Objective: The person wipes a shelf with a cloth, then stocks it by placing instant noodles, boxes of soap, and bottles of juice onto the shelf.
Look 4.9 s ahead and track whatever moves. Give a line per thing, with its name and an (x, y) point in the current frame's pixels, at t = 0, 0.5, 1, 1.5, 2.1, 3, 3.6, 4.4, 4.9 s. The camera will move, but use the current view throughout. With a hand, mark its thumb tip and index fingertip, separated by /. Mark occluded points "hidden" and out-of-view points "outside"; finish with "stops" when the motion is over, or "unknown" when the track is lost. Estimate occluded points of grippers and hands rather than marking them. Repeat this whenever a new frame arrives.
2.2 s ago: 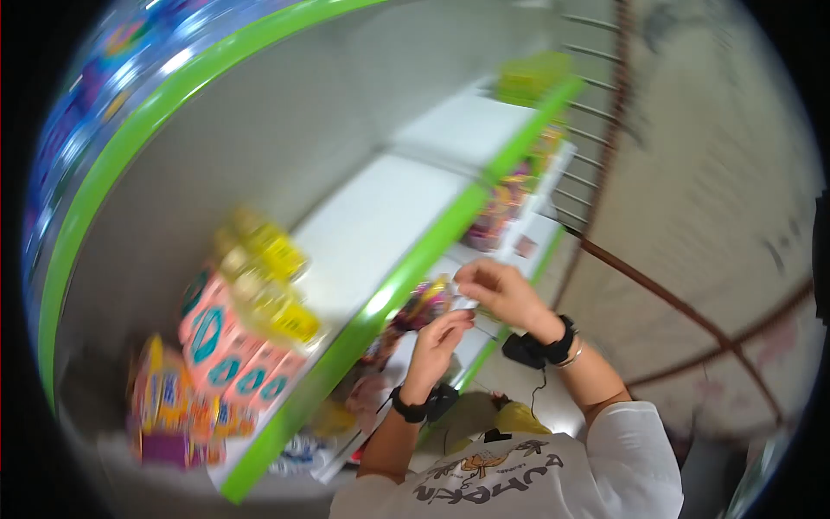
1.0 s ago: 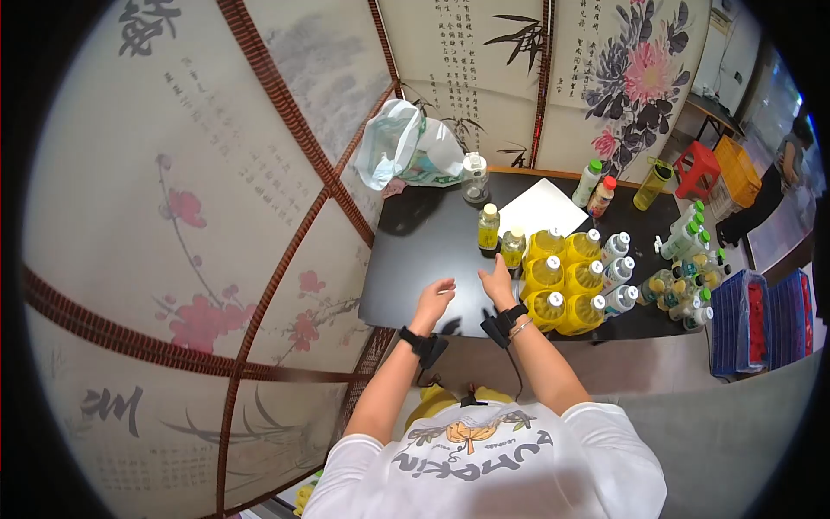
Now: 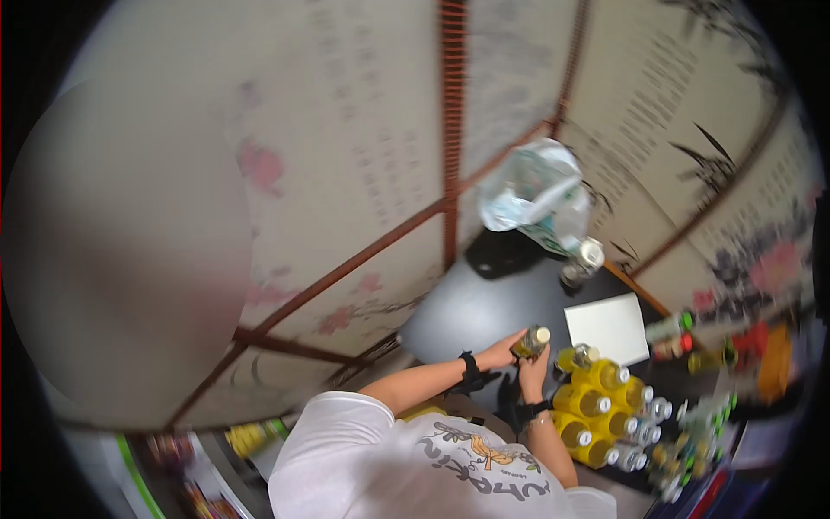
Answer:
small pale yellow drink bottle with cream cap: (530, 343) (397, 413) outside hidden hidden hidden hidden hidden hidden
left hand: (518, 361)/(529, 326) (407, 431)/(387, 401) outside unknown
right hand: (521, 359)/(540, 338) (414, 423)/(406, 393) outside/(242, 507) unknown

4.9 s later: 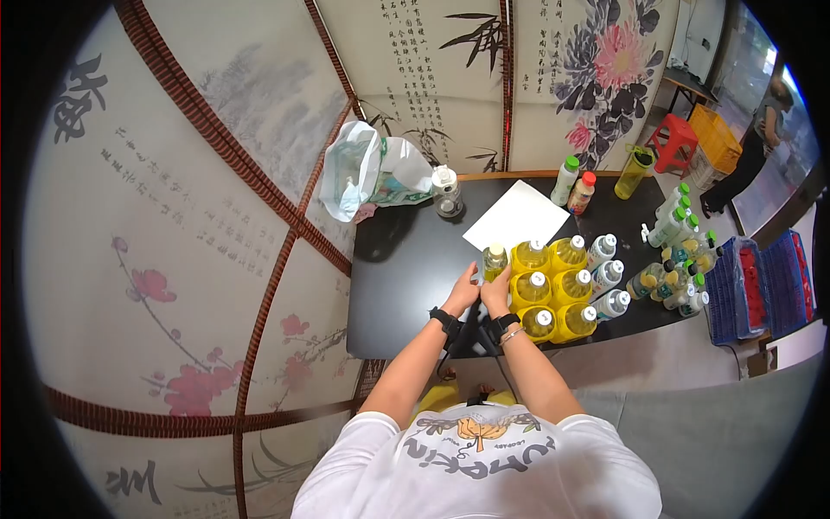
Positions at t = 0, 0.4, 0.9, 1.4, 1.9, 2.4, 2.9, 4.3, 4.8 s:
small pale yellow drink bottle with cream cap: (494, 263) (480, 268) (399, 352) outside hidden hidden hidden hidden hidden
left hand: (482, 287)/(475, 262) (479, 287)/(474, 256) (411, 367)/(386, 344) outside unknown
right hand: (485, 283)/(508, 264) (484, 281)/(496, 262) (416, 358)/(409, 331) outside unknown

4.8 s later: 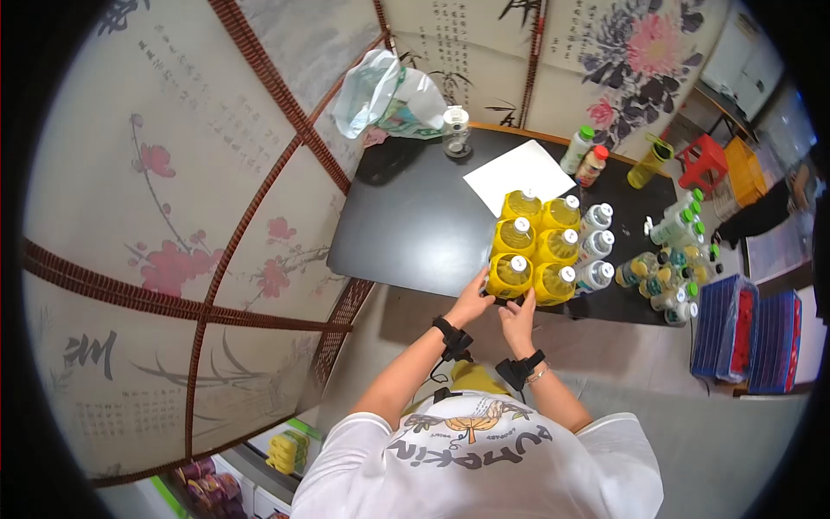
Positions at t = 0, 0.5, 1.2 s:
large yellow juice bottle with white cap: (510, 275) (474, 278) (231, 508)
left hand: (493, 298)/(486, 265) (479, 295)/(473, 258) (264, 471)/(238, 470)
right hand: (501, 308)/(532, 288) (486, 295)/(502, 266) (270, 458)/(246, 444)

